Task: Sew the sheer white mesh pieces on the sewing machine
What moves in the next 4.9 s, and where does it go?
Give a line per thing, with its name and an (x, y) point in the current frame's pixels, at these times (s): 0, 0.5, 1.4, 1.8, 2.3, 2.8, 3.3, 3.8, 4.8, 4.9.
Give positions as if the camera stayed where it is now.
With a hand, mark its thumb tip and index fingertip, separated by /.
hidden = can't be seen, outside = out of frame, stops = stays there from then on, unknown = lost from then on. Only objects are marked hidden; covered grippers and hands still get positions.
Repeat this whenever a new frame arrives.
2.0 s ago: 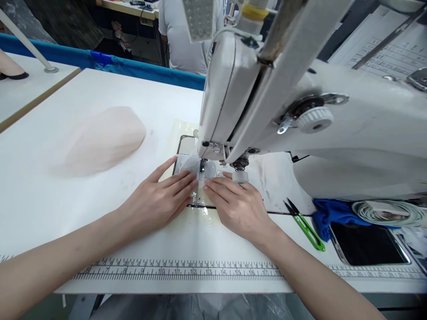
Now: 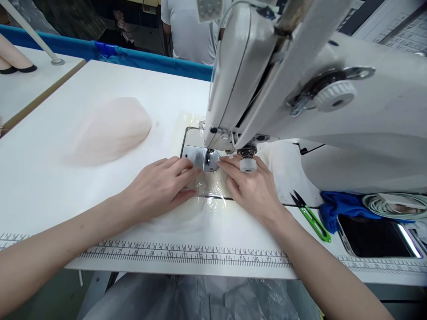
sheer white mesh piece: (204, 191) (201, 200) (204, 191) (203, 191) (202, 191) (202, 192) (200, 200) (201, 201) (206, 177) (206, 177)
left hand: (195, 186)/(200, 177) (203, 187)/(200, 174) (192, 187)/(199, 188) (200, 187)/(202, 189) (197, 183)/(204, 183) (201, 184)/(200, 185) (200, 190)/(207, 186) (200, 193)/(199, 198) (201, 187)/(212, 179) (202, 186)/(213, 177)
right hand: (233, 172)/(217, 169) (211, 193)/(211, 198) (212, 187)/(214, 179) (211, 188)/(211, 184) (213, 188)/(207, 186) (212, 188)/(205, 187) (216, 205)/(207, 221) (212, 194)/(209, 204) (223, 178)/(207, 170) (222, 179)/(207, 170)

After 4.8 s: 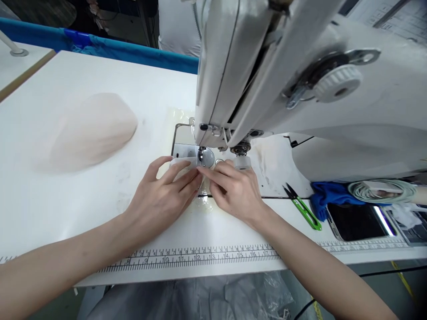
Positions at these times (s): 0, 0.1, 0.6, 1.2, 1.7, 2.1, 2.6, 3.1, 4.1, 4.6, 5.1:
sheer white mesh piece: (199, 176) (199, 176) (202, 178) (203, 176) (202, 176) (197, 176) (200, 168) (197, 172) stops
left hand: (194, 187)/(205, 178) (195, 186)/(206, 176) (199, 182)/(206, 172) (200, 182)/(206, 171) (197, 180)/(206, 168) (180, 193)/(187, 194) (202, 175)/(200, 167) (201, 174)/(174, 184) (189, 177)/(205, 169) (186, 175)/(203, 171) (185, 174)/(200, 167)
right hand: (216, 176)/(199, 169) (216, 177)/(200, 169) (215, 176)/(203, 164) (214, 174)/(205, 164) (214, 172)/(206, 163) (210, 179)/(207, 183) (218, 161)/(210, 164) (211, 171)/(207, 173) (216, 171)/(205, 175) (208, 177)/(203, 171) (206, 177)/(203, 169)

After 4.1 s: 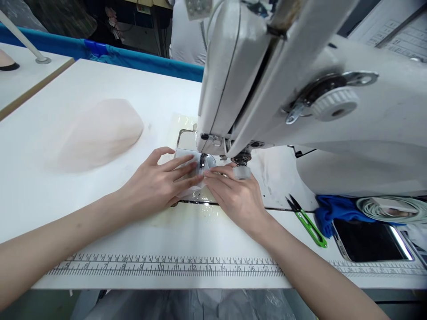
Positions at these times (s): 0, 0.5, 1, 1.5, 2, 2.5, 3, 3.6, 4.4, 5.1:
left hand: (190, 182)/(206, 176) (186, 181)/(204, 177) (186, 180)/(202, 173) (189, 177)/(204, 170) (195, 201)/(187, 185) (180, 169)/(199, 171) (186, 175)/(201, 175) (178, 178)/(201, 174) (182, 179)/(204, 177) (182, 183)/(202, 174)
right hand: (217, 179)/(206, 181) (208, 184)/(204, 178) (206, 183)/(204, 175) (207, 182)/(205, 171) (224, 181)/(211, 183) (209, 189)/(197, 184) (208, 185)/(208, 180) (208, 181)/(208, 171) (205, 177)/(209, 169) (203, 180)/(209, 158)

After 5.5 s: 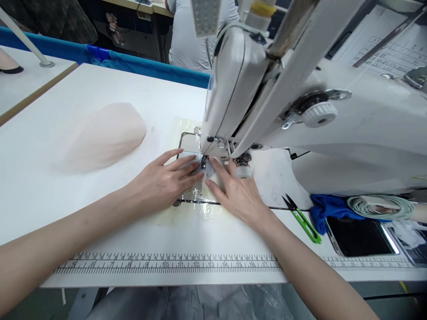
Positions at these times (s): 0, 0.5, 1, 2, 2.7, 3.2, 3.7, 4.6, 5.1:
sheer white mesh piece: (204, 172) (203, 175) (203, 175) (202, 171) (201, 165) (201, 166) (194, 217) (204, 245) (95, 199)
left hand: (184, 182)/(203, 174) (186, 181)/(203, 172) (190, 186)/(202, 176) (191, 179)/(202, 169) (192, 173)/(201, 161) (192, 177)/(198, 165) (186, 184)/(174, 207) (173, 246)/(184, 230) (42, 160)/(70, 173)
right hand: (208, 180)/(210, 161) (211, 189)/(207, 174) (209, 191)/(207, 183) (220, 189)/(206, 181) (219, 181)/(205, 172) (220, 179)/(210, 172) (226, 210)/(213, 191) (209, 209)/(194, 212) (130, 202)/(124, 197)

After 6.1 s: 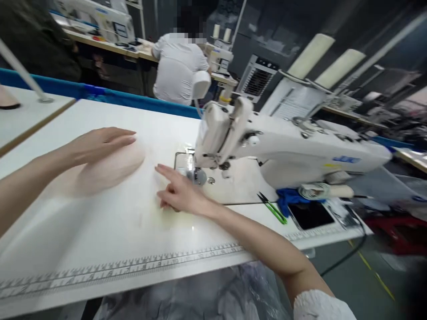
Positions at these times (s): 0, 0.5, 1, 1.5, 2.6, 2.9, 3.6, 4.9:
sheer white mesh piece: hidden (249, 184) (306, 192) (278, 214) (205, 222) (202, 209) (201, 206) (205, 215)
right hand: (162, 193)/(153, 168) (257, 191)/(251, 191) (321, 188)/(312, 188) (281, 216)/(295, 231) (209, 194)/(225, 216) (204, 199)/(205, 199) (205, 195)/(203, 192) (208, 214)/(210, 215)

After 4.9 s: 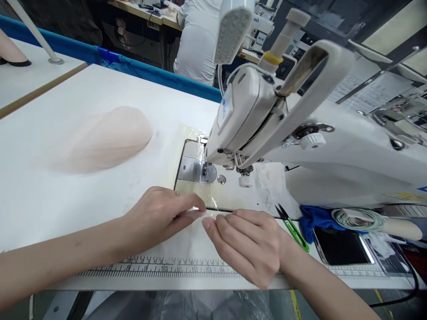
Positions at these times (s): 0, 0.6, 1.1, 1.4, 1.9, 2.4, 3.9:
sheer white mesh piece: (204, 227) (198, 204) (207, 198) (204, 197) (206, 194) (207, 190) (211, 189)
left hand: (199, 209)/(199, 209) (195, 195)/(197, 188) (203, 207)/(207, 191) (205, 204)/(208, 185) (206, 200)/(210, 183) (207, 197)/(209, 181) (208, 185)/(191, 199)
right hand: (208, 226)/(211, 228) (206, 188)/(202, 189) (218, 179)/(217, 181) (211, 192)/(208, 181) (212, 188)/(210, 181) (212, 187)/(211, 182) (223, 187)/(213, 185)

